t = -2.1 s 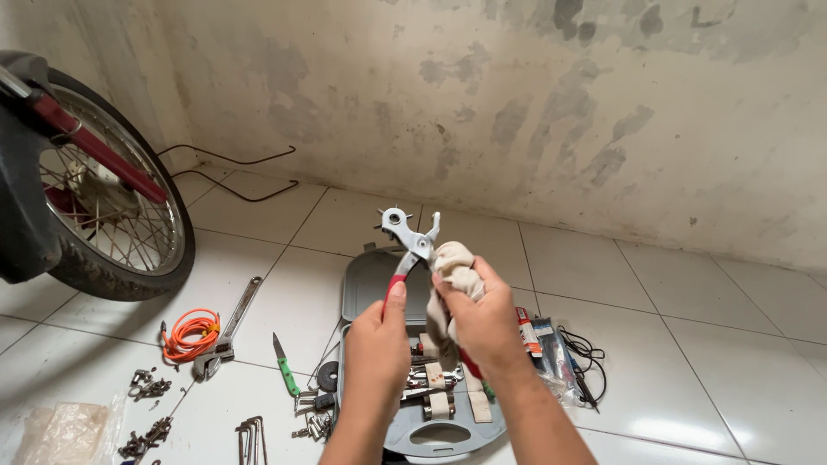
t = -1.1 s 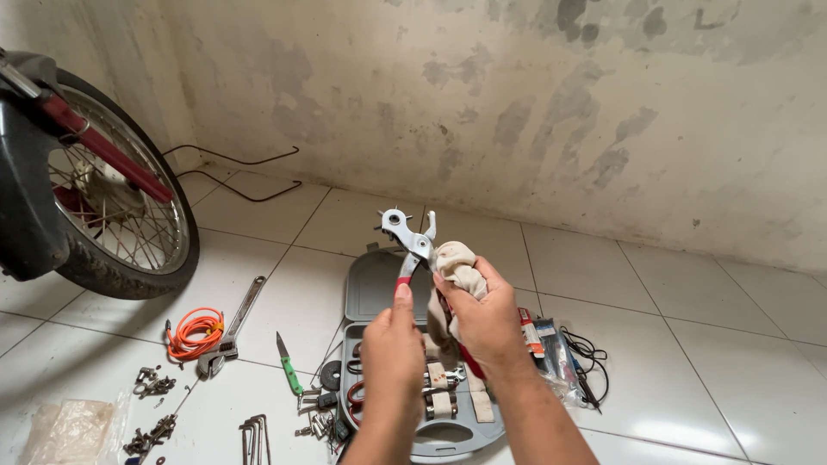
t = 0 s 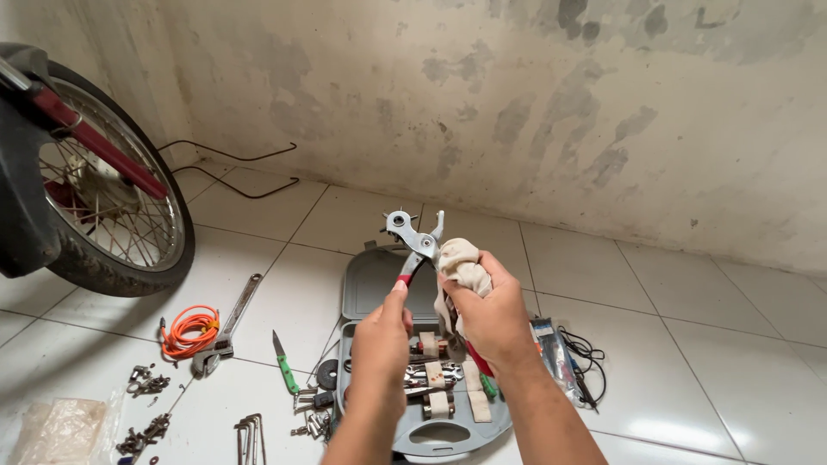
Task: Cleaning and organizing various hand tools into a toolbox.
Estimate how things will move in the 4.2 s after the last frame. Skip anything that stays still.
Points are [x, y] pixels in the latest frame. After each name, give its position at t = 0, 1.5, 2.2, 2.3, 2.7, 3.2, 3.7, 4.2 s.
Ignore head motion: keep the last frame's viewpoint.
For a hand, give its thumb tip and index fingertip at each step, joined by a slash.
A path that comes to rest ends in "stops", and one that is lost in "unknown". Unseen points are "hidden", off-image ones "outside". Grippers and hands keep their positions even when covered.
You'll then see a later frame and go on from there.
red-handled revolving hole punch pliers: [424, 251] [430, 269] [448, 270] [462, 268] [472, 270] [429, 281] [451, 279] [431, 275]
off-white cleaning rag: [461, 273] [561, 247] [502, 271] [513, 271] [513, 267] [457, 262] [508, 257] [487, 282]
left hand: [398, 285]/[406, 330] [438, 312]/[419, 329] [469, 331]/[452, 329] [481, 336]/[462, 338] [436, 296]/[454, 329] [418, 299]/[418, 338] [419, 297]/[413, 342] [403, 297]/[408, 341]
right hand: [442, 275]/[445, 264] [564, 234]/[572, 222] [489, 257]/[496, 249] [501, 255]/[511, 248] [502, 252]/[505, 237] [454, 271]/[459, 256] [513, 252]/[528, 238] [484, 274]/[492, 260]

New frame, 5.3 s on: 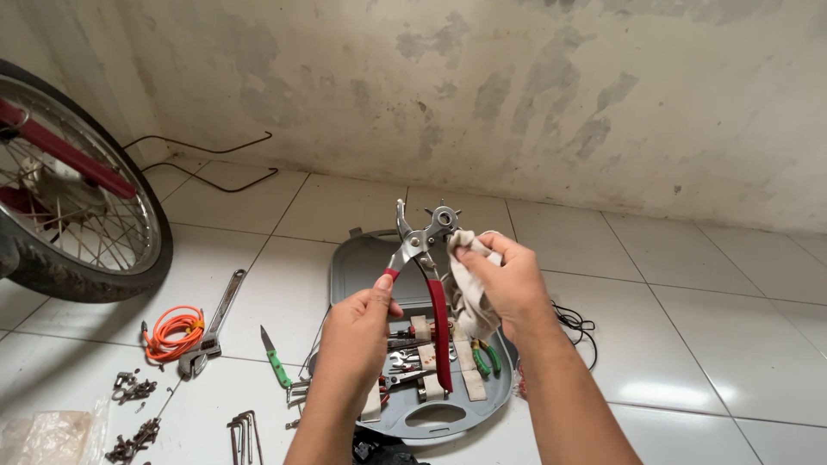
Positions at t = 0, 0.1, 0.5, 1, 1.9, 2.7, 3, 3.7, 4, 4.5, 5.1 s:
red-handled revolving hole punch pliers: [416, 252] [416, 253] [398, 250] [382, 250] [331, 233] [379, 231] [347, 228] [408, 232] [405, 236] [374, 230] [330, 228]
off-white cleaning rag: [470, 278] [457, 277] [450, 293] [457, 285] [424, 301] [416, 266] [411, 314] [442, 261] [437, 267] [417, 278] [439, 287]
left hand: [385, 279]/[396, 323] [387, 279]/[397, 322] [374, 277]/[385, 317] [361, 279]/[380, 314] [316, 272]/[351, 296] [373, 267]/[395, 288] [347, 261]/[366, 286] [409, 266]/[424, 293] [405, 268]/[422, 298] [371, 264]/[393, 286] [311, 260]/[352, 268]
right hand: [458, 253]/[458, 251] [448, 256]/[449, 250] [435, 302]/[443, 289] [441, 291]/[450, 276] [398, 310]/[403, 302] [387, 286]/[415, 275] [404, 332]/[419, 303] [409, 263]/[435, 258] [407, 270]/[428, 263] [389, 292]/[421, 278] [445, 250]/[426, 249]

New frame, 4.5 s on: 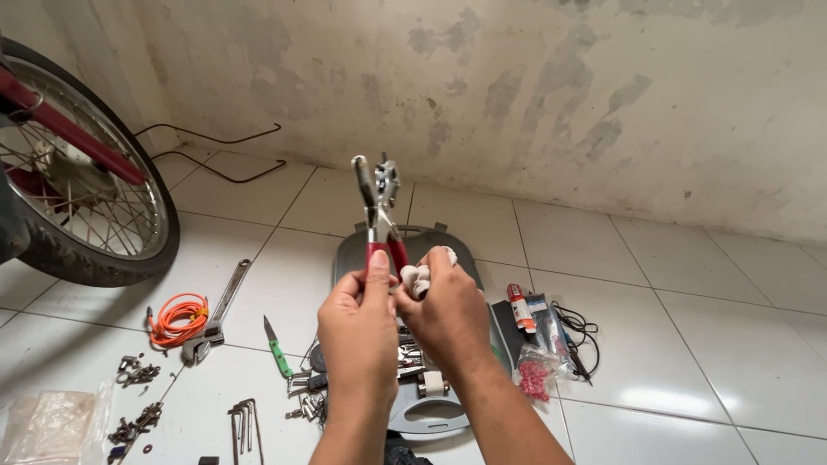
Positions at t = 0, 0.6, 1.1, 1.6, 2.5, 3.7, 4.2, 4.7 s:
red-handled revolving hole punch pliers: [380, 223] [336, 220] [382, 225] [364, 235] [348, 230] [348, 213] [428, 233] [517, 276]
off-white cleaning rag: [421, 273] [444, 283] [405, 248] [379, 277] [387, 309] [419, 278] [539, 324] [564, 238]
left hand: [377, 257]/[398, 280] [316, 252]/[357, 261] [356, 263]/[386, 294] [339, 262]/[366, 289] [335, 263]/[375, 273] [342, 250]/[351, 288] [414, 267]/[411, 300] [503, 297]/[483, 319]
right hand: [394, 286]/[425, 273] [451, 245]/[432, 243] [385, 279]/[384, 247] [377, 307]/[363, 289] [369, 310]/[359, 295] [402, 291]/[411, 253] [541, 292]/[537, 281] [552, 267]/[556, 238]

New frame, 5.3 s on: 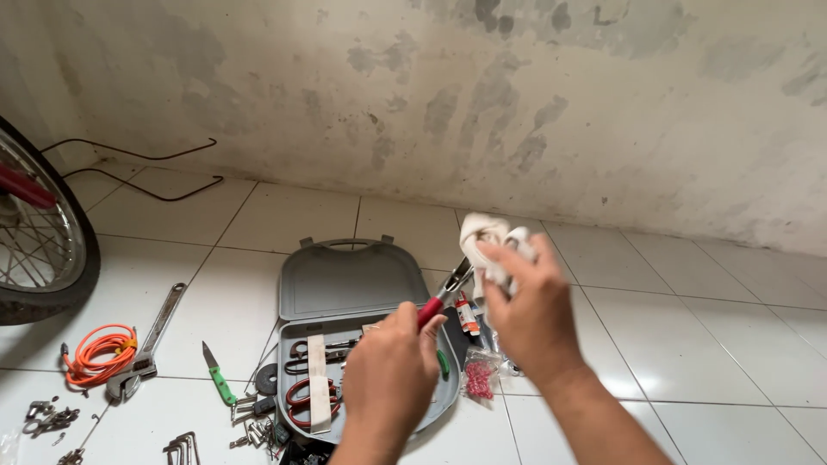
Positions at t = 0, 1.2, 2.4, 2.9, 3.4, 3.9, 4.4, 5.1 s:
red-handled revolving hole punch pliers: [445, 294] [453, 296] [445, 283] [436, 277] [444, 287] [403, 270] [374, 249] [451, 276]
off-white cleaning rag: [488, 248] [491, 270] [493, 265] [537, 254] [483, 280] [480, 287] [499, 300] [501, 279]
left hand: [437, 320]/[412, 330] [441, 335]/[427, 325] [426, 321]/[415, 324] [424, 318]/[409, 311] [432, 325]/[416, 321] [398, 297]/[376, 306] [365, 275]/[381, 303] [425, 302]/[429, 341]
right hand: [490, 275]/[495, 241] [494, 300]/[481, 277] [501, 294]/[481, 273] [549, 271]/[534, 241] [486, 306]/[468, 285] [482, 287]/[475, 259] [510, 289]/[492, 270] [508, 267]/[500, 242]

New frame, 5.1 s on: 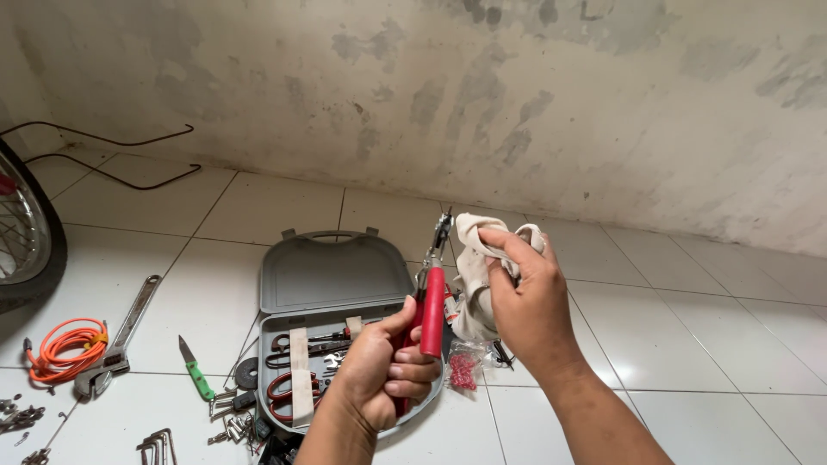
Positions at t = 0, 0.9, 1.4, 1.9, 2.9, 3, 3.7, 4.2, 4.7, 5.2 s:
red-handled revolving hole punch pliers: [433, 269] [438, 275] [427, 265] [453, 275] [456, 280] [446, 274] [426, 267] [427, 263] [421, 266] [423, 255]
off-white cleaning rag: [483, 271] [482, 258] [478, 301] [487, 310] [504, 294] [500, 284] [494, 280] [469, 287] [443, 283] [456, 302]
left hand: [407, 295]/[410, 334] [413, 297]/[412, 344] [398, 291]/[397, 335] [418, 302]/[412, 349] [429, 306]/[420, 350] [421, 302]/[418, 345] [402, 290]/[409, 333] [406, 287]/[415, 328] [402, 294]/[407, 338] [404, 282]/[415, 328]
right hand: [491, 259]/[482, 234] [479, 279]/[459, 258] [489, 253]/[482, 257] [488, 261]/[480, 253] [524, 261]/[515, 249] [523, 253]/[514, 237] [490, 266]/[477, 250] [448, 284]/[446, 274] [422, 310]/[418, 276] [443, 303]/[431, 284]

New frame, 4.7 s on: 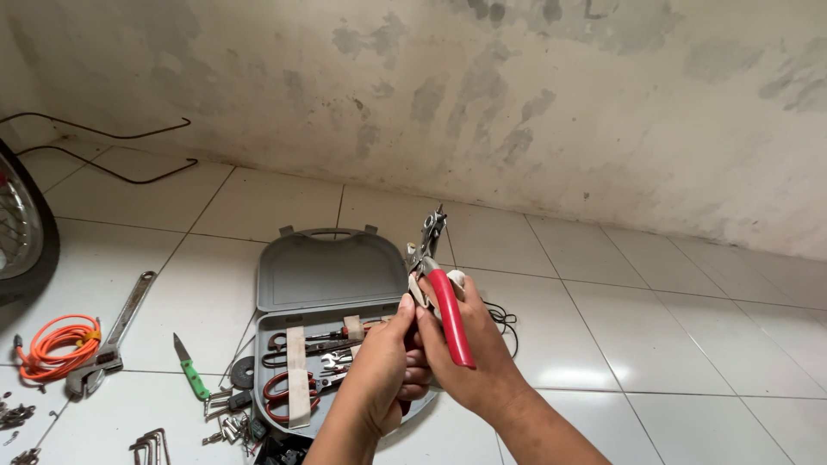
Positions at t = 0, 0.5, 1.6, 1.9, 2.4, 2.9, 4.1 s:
red-handled revolving hole punch pliers: [424, 267] [427, 257] [404, 266] [417, 274] [412, 274] [419, 277] [333, 246]
off-white cleaning rag: [446, 285] [459, 305] [477, 275] [447, 277] [444, 262] [466, 272] [448, 330]
left hand: [404, 296]/[409, 341] [406, 284]/[417, 331] [400, 313]/[385, 311] [413, 315]/[396, 311] [409, 315]/[391, 313] [411, 314]/[389, 316] [324, 270]/[345, 303]
right hand: [425, 313]/[421, 278] [446, 306]/[434, 287] [480, 269]/[467, 248] [441, 298]/[428, 273] [453, 290]/[439, 260] [473, 283]/[450, 257] [437, 311]/[427, 301]

